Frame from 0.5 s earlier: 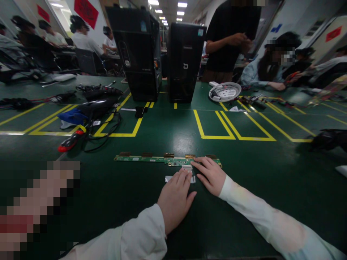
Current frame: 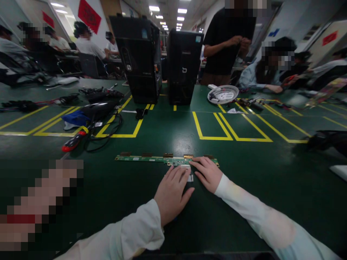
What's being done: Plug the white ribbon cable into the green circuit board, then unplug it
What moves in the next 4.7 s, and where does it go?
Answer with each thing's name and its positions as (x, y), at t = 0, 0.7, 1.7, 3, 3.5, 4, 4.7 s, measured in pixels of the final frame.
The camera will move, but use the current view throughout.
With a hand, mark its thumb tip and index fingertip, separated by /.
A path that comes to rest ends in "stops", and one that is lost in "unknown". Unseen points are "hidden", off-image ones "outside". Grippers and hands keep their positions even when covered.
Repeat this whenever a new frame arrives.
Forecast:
long green circuit board: (167, 160) (169, 163) (182, 169) hidden (300, 162) stops
white ribbon cable: (180, 177) (173, 189) (185, 194) hidden (277, 158) (271, 170) (150, 201)
left hand: (192, 188)/(192, 171) (128, 206)/(130, 188) (131, 203)/(134, 188) (132, 204)/(134, 188) (132, 204)/(133, 187) (132, 204)/(133, 187) (129, 206)/(134, 191)
right hand: (196, 172)/(190, 163) (196, 172)/(190, 162) (205, 195)/(196, 178) unknown

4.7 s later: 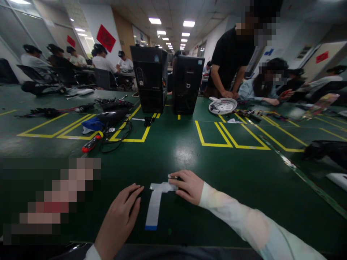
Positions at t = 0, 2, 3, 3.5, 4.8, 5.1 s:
long green circuit board: (294, 169) (278, 165) (273, 170) (266, 169) (184, 170) (186, 171)
white ribbon cable: (157, 199) (142, 200) stops
left hand: (139, 201)/(143, 188) (133, 198)/(134, 185) (141, 203)/(146, 189) (137, 202)/(138, 198) (137, 202)/(140, 197) (140, 203)/(144, 193)
right hand: (176, 193)/(169, 182) (276, 170)/(279, 169) (277, 178)/(275, 172) (269, 177)/(266, 171) (191, 183)/(189, 169) (204, 181)/(200, 168)

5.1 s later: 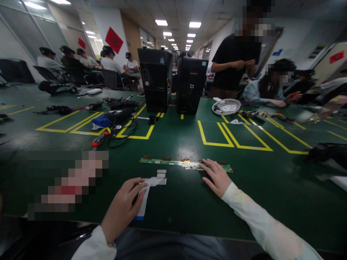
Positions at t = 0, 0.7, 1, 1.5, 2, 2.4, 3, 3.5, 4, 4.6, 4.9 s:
long green circuit board: (187, 165) (185, 165) (172, 166) (171, 166) (171, 165) (171, 165) (171, 164) (172, 163) (171, 163) (172, 164) (183, 163)
white ribbon cable: (145, 191) (151, 183) (165, 188) (178, 186) (179, 184) (180, 184) (181, 183) (180, 184) (175, 193) (174, 192) (181, 188)
left hand: (143, 193)/(148, 185) (162, 195)/(168, 182) (178, 205)/(183, 190) (191, 200)/(192, 183) (193, 198)/(192, 181) (195, 198)/(192, 180) (192, 196)/(191, 179) (184, 189)/(187, 175) (148, 195)/(152, 181) stops
right hand: (204, 177)/(201, 165) (215, 177)/(211, 166) (204, 178)/(201, 167) (200, 180)/(194, 169) (197, 180)/(191, 170) (197, 181)/(191, 170) (198, 183)/(191, 170) (199, 181)/(191, 170) (199, 179)/(191, 170) (193, 193)/(185, 179) (204, 197)/(196, 180)

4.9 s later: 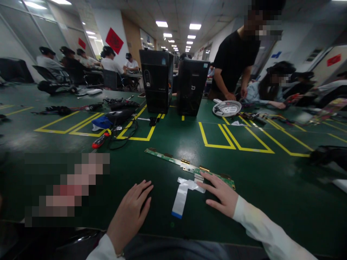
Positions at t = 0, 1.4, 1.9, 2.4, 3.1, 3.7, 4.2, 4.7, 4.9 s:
long green circuit board: (187, 167) hidden (303, 174) (303, 174) (303, 174) (303, 174) (303, 174) (306, 177) (308, 178)
white ribbon cable: (183, 191) hidden hidden (289, 184) (220, 181) (162, 193) (153, 199) stops
left hand: (149, 199)/(154, 186) (150, 199)/(154, 186) (150, 200)/(153, 187) (150, 200)/(153, 186) (150, 199)/(154, 186) (146, 195)/(148, 184) (143, 194)/(144, 184) stops

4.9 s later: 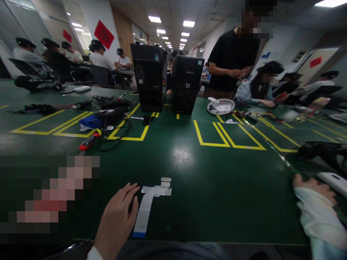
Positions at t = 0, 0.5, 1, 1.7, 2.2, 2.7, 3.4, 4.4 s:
long green circuit board: (297, 173) (295, 172) (264, 171) (192, 168) (172, 168) (171, 167) (171, 168) (168, 168)
white ribbon cable: (147, 202) (147, 202) (147, 202) (147, 202) (147, 202) (149, 202) (163, 194) (174, 188)
left hand: (137, 199)/(139, 187) (137, 199)/(139, 188) (137, 199)/(139, 187) (138, 198)/(139, 187) (138, 199)/(140, 188) (146, 198)/(152, 183) (173, 200)/(179, 187) (188, 196)/(186, 181)
right hand: (295, 173)/(313, 178) (288, 170)/(298, 172) (264, 178)/(266, 171) (201, 174)/(199, 163) (178, 173)/(182, 159) (205, 180)/(198, 169) (195, 184)/(190, 171) (193, 185)/(188, 172)

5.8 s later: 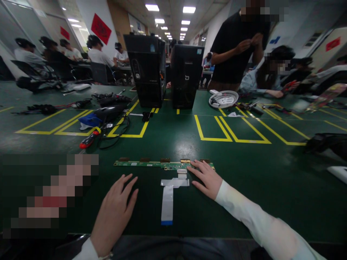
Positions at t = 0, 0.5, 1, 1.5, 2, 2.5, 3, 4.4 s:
long green circuit board: (164, 165) (163, 165) (163, 165) (181, 163) (238, 165) (266, 162) (290, 160) (292, 156)
white ribbon cable: (169, 194) (169, 194) (169, 193) (183, 189) (227, 177) (249, 165) (268, 155) (243, 156)
right hand: (194, 181)/(188, 168) (195, 179)/(188, 168) (184, 189)/(177, 176) (198, 190)/(191, 174) (241, 187)/(238, 172) unknown

